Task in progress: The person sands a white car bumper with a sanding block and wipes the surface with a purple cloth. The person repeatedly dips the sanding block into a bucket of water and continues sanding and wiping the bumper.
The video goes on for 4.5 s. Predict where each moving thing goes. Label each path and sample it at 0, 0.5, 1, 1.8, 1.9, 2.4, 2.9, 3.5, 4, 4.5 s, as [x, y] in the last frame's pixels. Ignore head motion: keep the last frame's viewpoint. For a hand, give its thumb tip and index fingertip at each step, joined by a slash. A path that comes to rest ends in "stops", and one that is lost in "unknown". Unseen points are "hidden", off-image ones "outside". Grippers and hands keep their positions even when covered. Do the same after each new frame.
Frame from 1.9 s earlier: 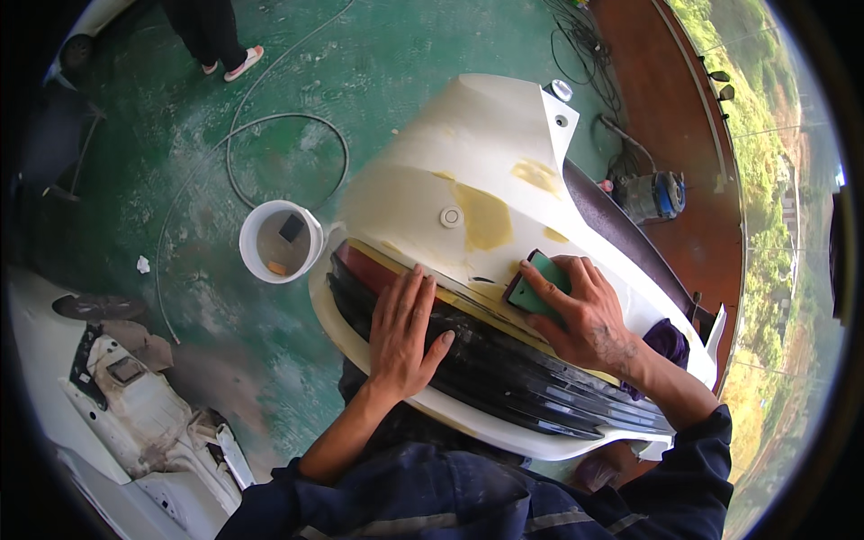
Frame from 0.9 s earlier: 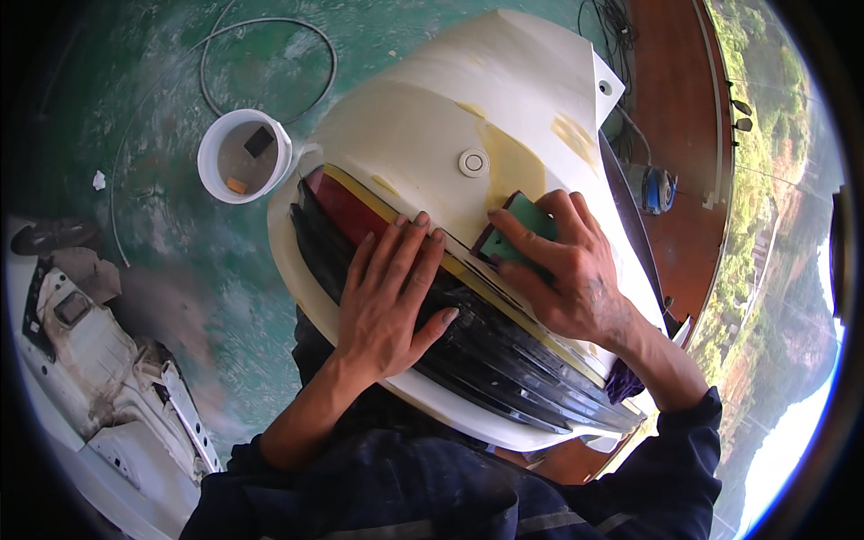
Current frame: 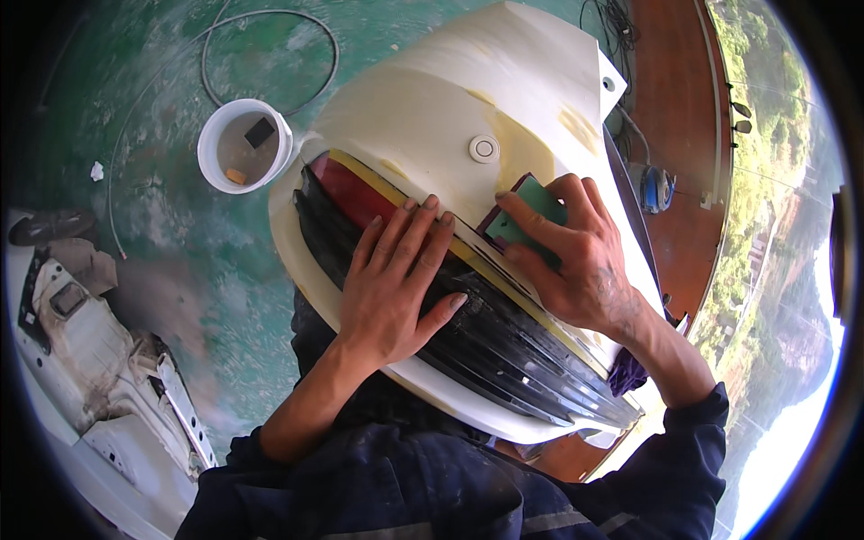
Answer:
green and black sanding block: [527, 217] [502, 188] [601, 263] [592, 324] [583, 315] [579, 304] [596, 305] [578, 284] [588, 300] [558, 270]
purple sandpaper sheet: [490, 225] [467, 210] [570, 250] [571, 317] [561, 307] [555, 296] [576, 292] [551, 273] [563, 288] [528, 260]
left hand: [458, 295]/[447, 218] [454, 289]/[434, 210] [446, 286]/[431, 209] [439, 287]/[426, 210] [440, 287]/[427, 210] [443, 289]/[434, 213] [454, 277]/[440, 202] [453, 268]/[440, 199] [461, 270]/[448, 199] [452, 273]/[440, 205]
right hand: [510, 250]/[501, 200] [497, 233]/[491, 182] [576, 294]/[593, 236] [565, 354]/[585, 315] [556, 348]/[576, 304] [555, 337]/[566, 295] [575, 327]/[581, 292] [560, 305]/[562, 270] [568, 319]/[572, 283] [546, 296]/[543, 257]

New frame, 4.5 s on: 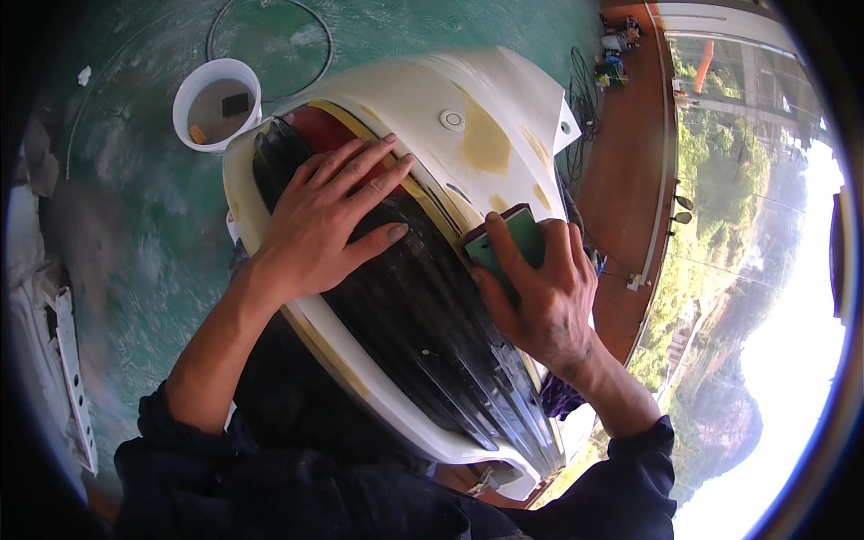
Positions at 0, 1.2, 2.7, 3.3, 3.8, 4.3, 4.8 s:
green and black sanding block: [506, 247] [542, 218] [523, 357] [505, 381] [427, 375] [435, 375] [435, 376]
purple sandpaper sheet: [478, 232] [506, 188] [500, 406] [570, 381] [578, 380] [577, 355] [573, 329]
left hand: [398, 233]/[405, 162] [402, 239]/[418, 171] [471, 377]/[504, 331] [478, 424]/[527, 371] [420, 421]/[437, 353] [426, 417]/[443, 353] [435, 419]/[449, 355]
right hand: [488, 280]/[496, 226] [502, 237]/[542, 170] [508, 408]/[525, 383] [556, 373]/[575, 354] [511, 341]/[524, 338] [498, 320]/[515, 315] [487, 293]/[502, 284]

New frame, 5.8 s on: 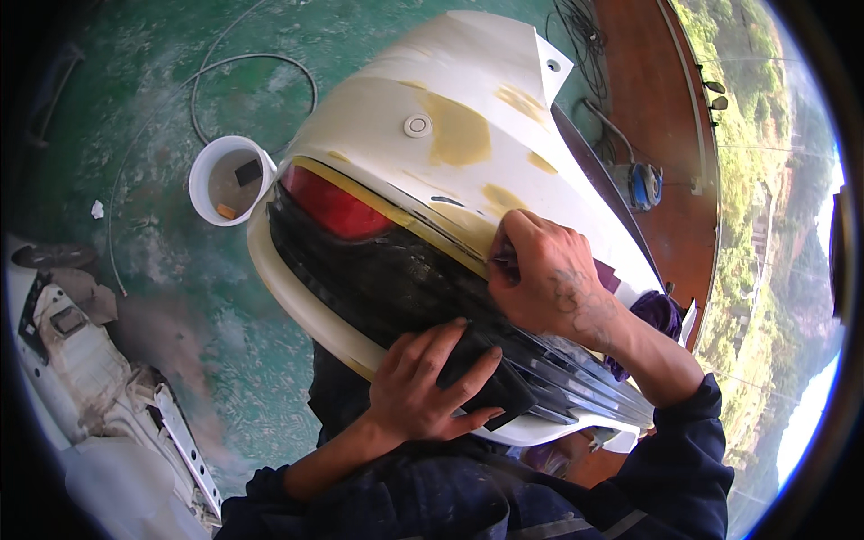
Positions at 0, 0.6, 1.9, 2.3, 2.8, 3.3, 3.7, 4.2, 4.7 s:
green and black sanding block: [486, 374] [486, 375] [549, 389] [600, 372] [600, 372] [607, 392] [562, 404] [534, 383] [508, 340]
purple sandpaper sheet: [605, 277] [575, 248] [658, 289] [685, 378] [633, 429] [623, 421] [606, 446] [577, 448] [593, 426]
purple cloth: [651, 319] [651, 319] [651, 319] [651, 319] [651, 319] [651, 319] [633, 318] [529, 167] [425, 162]
left hand: [499, 406]/[496, 353] [501, 404]/[499, 351] [542, 411]/[572, 353] [585, 371]/[603, 299] [435, 252]/[423, 177] [547, 387]/[581, 334] [604, 370]/[645, 342] [538, 186]/[543, 162] [429, 205]/[412, 188]
right hand: [502, 266]/[508, 253] [465, 238]/[472, 224] [651, 268]/[661, 244] [718, 404]/[722, 395] [633, 417]/[652, 381] [591, 431]/[630, 377] [542, 422]/[590, 380] [512, 425]/[561, 379] [541, 392]/[580, 355]

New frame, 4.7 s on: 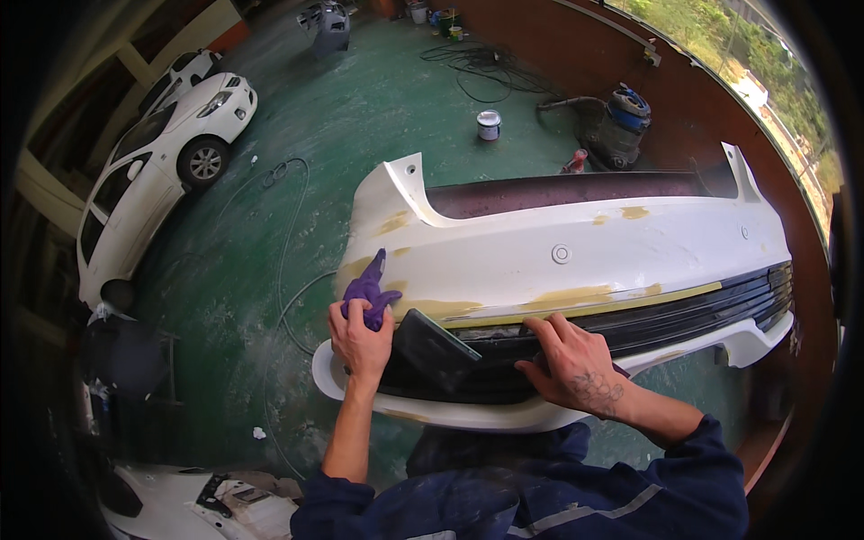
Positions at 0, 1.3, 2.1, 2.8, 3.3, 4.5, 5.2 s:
green and black sanding block: [436, 351] [329, 389] [360, 363] stops
purple sandpaper sheet: [618, 371] [343, 425] hidden hidden hidden hidden hidden
purple cloth: [369, 293] [318, 393] [368, 378] [287, 351] [424, 290] [393, 264] [388, 263]
red sanding pad: hidden hidden hidden [288, 355] [520, 301] [460, 306] [443, 308]
left hand: [386, 310]/[367, 309] [316, 385]/[309, 389] [374, 379]/[364, 368] [287, 358]/[281, 348] [480, 324]/[476, 280] [424, 297]/[402, 245] [424, 288]/[397, 242]
right hand: [523, 372]/[528, 325] [324, 395]/[342, 396] [384, 363]/[387, 360] [277, 362]/[299, 358] [502, 323]/[508, 263] [463, 322]/[453, 288] [445, 318]/[433, 290]

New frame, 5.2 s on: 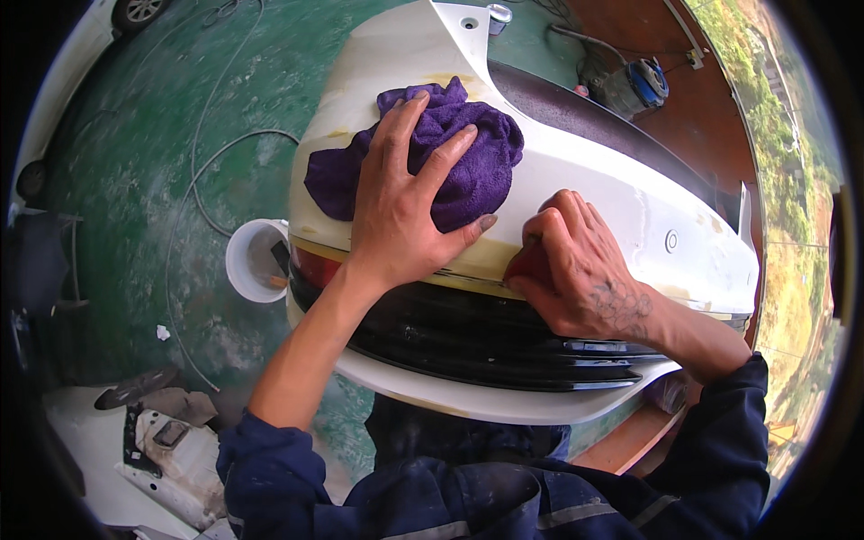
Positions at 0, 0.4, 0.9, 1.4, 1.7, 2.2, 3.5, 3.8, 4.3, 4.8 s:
purple cloth: [425, 155] [426, 155] [430, 156] [428, 156] [426, 161] [416, 154] [388, 140] [378, 134] [327, 148] [329, 147]
red sanding pad: [531, 266] [577, 262] [575, 282] [563, 283] [548, 284] [496, 266] [437, 251] [404, 240] [418, 230] [383, 235]
left hand: [486, 215]/[475, 131] [484, 211]/[476, 130] [481, 213]/[474, 130] [482, 211]/[473, 128] [481, 211]/[473, 131] [479, 199]/[459, 120] [435, 171]/[397, 110] [420, 158]/[379, 107] [365, 156]/[321, 129] [366, 154]/[321, 127]
right hand: [520, 276]/[527, 235] [549, 296]/[571, 216] [569, 296]/[569, 279] [545, 289]/[553, 277] [534, 292]/[541, 280] [509, 280]/[511, 271] [455, 265]/[448, 254] [426, 255]/[419, 241] [418, 242]/[412, 223] [396, 243]/[394, 230]

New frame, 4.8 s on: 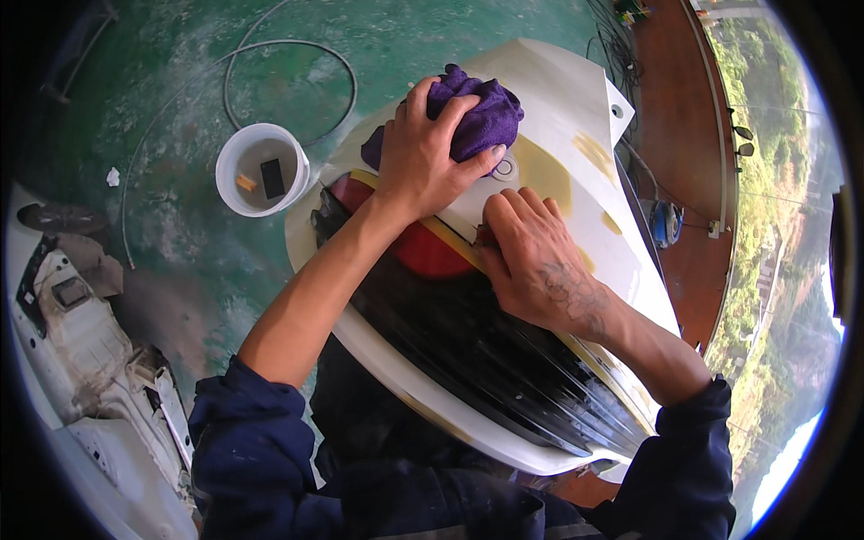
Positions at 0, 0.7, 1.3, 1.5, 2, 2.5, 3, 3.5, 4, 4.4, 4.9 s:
purple cloth: [462, 119] [456, 117] [456, 120] [457, 114] [531, 234] [656, 306] [686, 285] [690, 290] [556, 166] [479, 128] [467, 113]
red sanding pad: [486, 238] [519, 257] [511, 257] [469, 203] [599, 362] [613, 394] [563, 350] [570, 356] [601, 347] [594, 323] [576, 294]
left hand: [499, 152]/[475, 98] [494, 149]/[465, 98] [493, 149]/[466, 99] [488, 145]/[463, 96] [572, 317]/[590, 279] [624, 358]/[665, 324] [615, 296]/[633, 252] [683, 293]/[696, 274] [497, 218]/[514, 167] [440, 197]/[427, 135] [455, 196]/[441, 133]
right hand: [492, 252]/[503, 241] [509, 260]/[517, 252] [503, 258]/[509, 252] [472, 224]/[482, 204] [592, 386]/[605, 352] [600, 408]/[620, 378] [558, 374]/[577, 333] [567, 373]/[581, 333] [576, 376]/[582, 334] [570, 363]/[565, 318] [552, 330]/[538, 289]

